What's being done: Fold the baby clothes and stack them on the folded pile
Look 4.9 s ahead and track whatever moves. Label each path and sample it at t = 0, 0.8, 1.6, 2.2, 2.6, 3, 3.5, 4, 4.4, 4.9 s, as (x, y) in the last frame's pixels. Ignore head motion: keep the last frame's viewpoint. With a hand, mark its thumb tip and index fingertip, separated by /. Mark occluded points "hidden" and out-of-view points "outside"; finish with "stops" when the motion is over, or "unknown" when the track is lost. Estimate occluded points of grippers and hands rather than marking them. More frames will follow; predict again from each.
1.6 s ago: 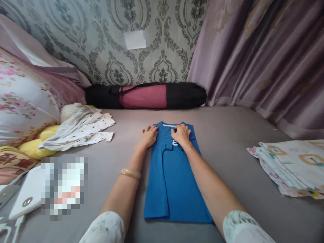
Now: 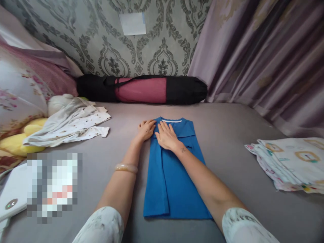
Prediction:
blue baby shirt: (176, 169) (175, 162) (176, 163) (176, 162) (177, 162) (177, 163) (177, 163) stops
left hand: (155, 125)/(157, 121) (149, 125)/(151, 120) (169, 132)/(162, 125) (161, 164)/(159, 150) (167, 170)/(162, 151) (167, 187)/(162, 165) (170, 198)/(165, 171) (167, 222)/(169, 203) (162, 211)/(166, 205) (156, 203)/(167, 189)

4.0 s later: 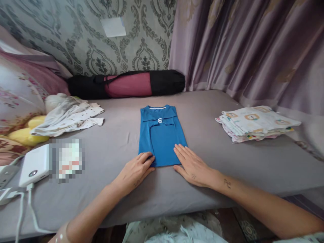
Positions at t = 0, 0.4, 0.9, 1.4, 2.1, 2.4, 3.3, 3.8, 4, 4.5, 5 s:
blue baby shirt: (161, 136) (161, 135) (162, 134) (161, 132) (161, 127) stops
left hand: (154, 168)/(156, 159) (151, 163)/(155, 162) (146, 160)/(154, 151) (140, 151)/(146, 149) (146, 135)/(142, 142) (143, 135)/(141, 139) (158, 144)/(159, 135) (159, 138)/(157, 128) (160, 140)/(157, 131) (160, 134)/(154, 125) (162, 137)/(159, 128)
right hand: (174, 167)/(172, 149) (172, 167)/(172, 150) (186, 157)/(175, 145) (187, 147)/(180, 145) (183, 134)/(181, 131) (183, 135)/(182, 129) (167, 151)/(160, 141) (167, 136)/(165, 126) (167, 138)/(167, 128) (165, 131)/(169, 122) (164, 136)/(164, 127)

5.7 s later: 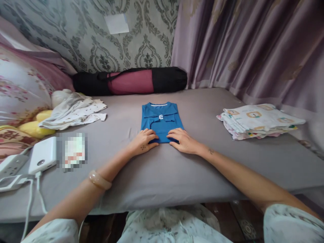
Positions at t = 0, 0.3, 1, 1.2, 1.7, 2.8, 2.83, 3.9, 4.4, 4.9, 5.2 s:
blue baby shirt: (161, 123) (161, 122) (161, 122) (162, 122) (164, 141) (163, 127) stops
left hand: (159, 144)/(159, 139) (159, 138)/(157, 139) (140, 138)/(150, 131) (137, 139)/(150, 132) (134, 162)/(149, 155) (143, 120)/(144, 121) (143, 119)/(144, 120) (143, 119)/(143, 120) (143, 118)/(141, 121) (161, 125)/(159, 118) (161, 125)/(159, 119)
right hand: (171, 141)/(166, 137) (170, 141)/(167, 136) (186, 134)/(172, 130) (187, 134)/(172, 130) (199, 157)/(180, 154) (181, 116)/(181, 117) (181, 115)/(181, 117) (181, 116)/(183, 118) (180, 116)/(182, 118) (163, 126)/(160, 120) unknown

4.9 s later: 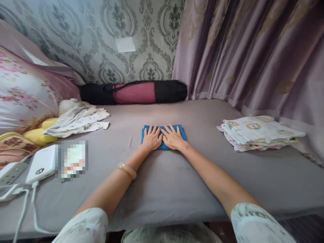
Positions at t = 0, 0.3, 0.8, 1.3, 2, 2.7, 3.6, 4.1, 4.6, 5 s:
left hand: (162, 134)/(160, 128) (163, 135)/(160, 128) (162, 135)/(157, 129) (154, 134)/(151, 128) (143, 129)/(146, 126) (138, 127)/(143, 125) (154, 135)/(153, 129) (151, 128)/(150, 129) (152, 130)/(150, 128) (151, 127)/(149, 124)

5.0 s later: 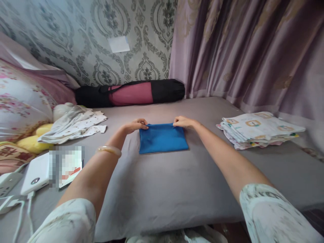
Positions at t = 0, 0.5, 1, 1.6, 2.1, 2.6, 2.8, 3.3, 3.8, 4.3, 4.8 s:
blue baby shirt: (163, 138) (162, 127) (163, 134) (163, 136) stops
left hand: (149, 129)/(147, 126) (146, 117)/(147, 113) (144, 141)/(152, 139) (158, 135)/(158, 130) (163, 146)/(157, 129) (159, 131)/(158, 126) (161, 134)/(159, 128) (163, 134)/(157, 127) (159, 132)/(154, 126) (157, 135)/(151, 128) (164, 142)/(159, 133)
right hand: (174, 126)/(174, 126) (180, 119)/(174, 115) (184, 138)/(176, 141) (168, 132)/(164, 126) (162, 141)/(161, 130) (163, 132)/(161, 125) (163, 135)/(161, 128) (167, 133)/(165, 125) (170, 130)/(170, 123) (172, 132)/(174, 125) (166, 140)/(165, 132)

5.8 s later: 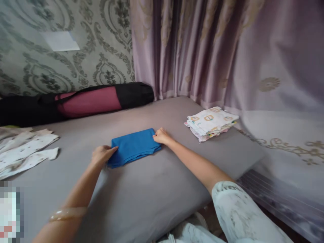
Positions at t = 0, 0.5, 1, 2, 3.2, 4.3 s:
blue baby shirt: (134, 147) (135, 145) (136, 143) (217, 111) (208, 119) (208, 120)

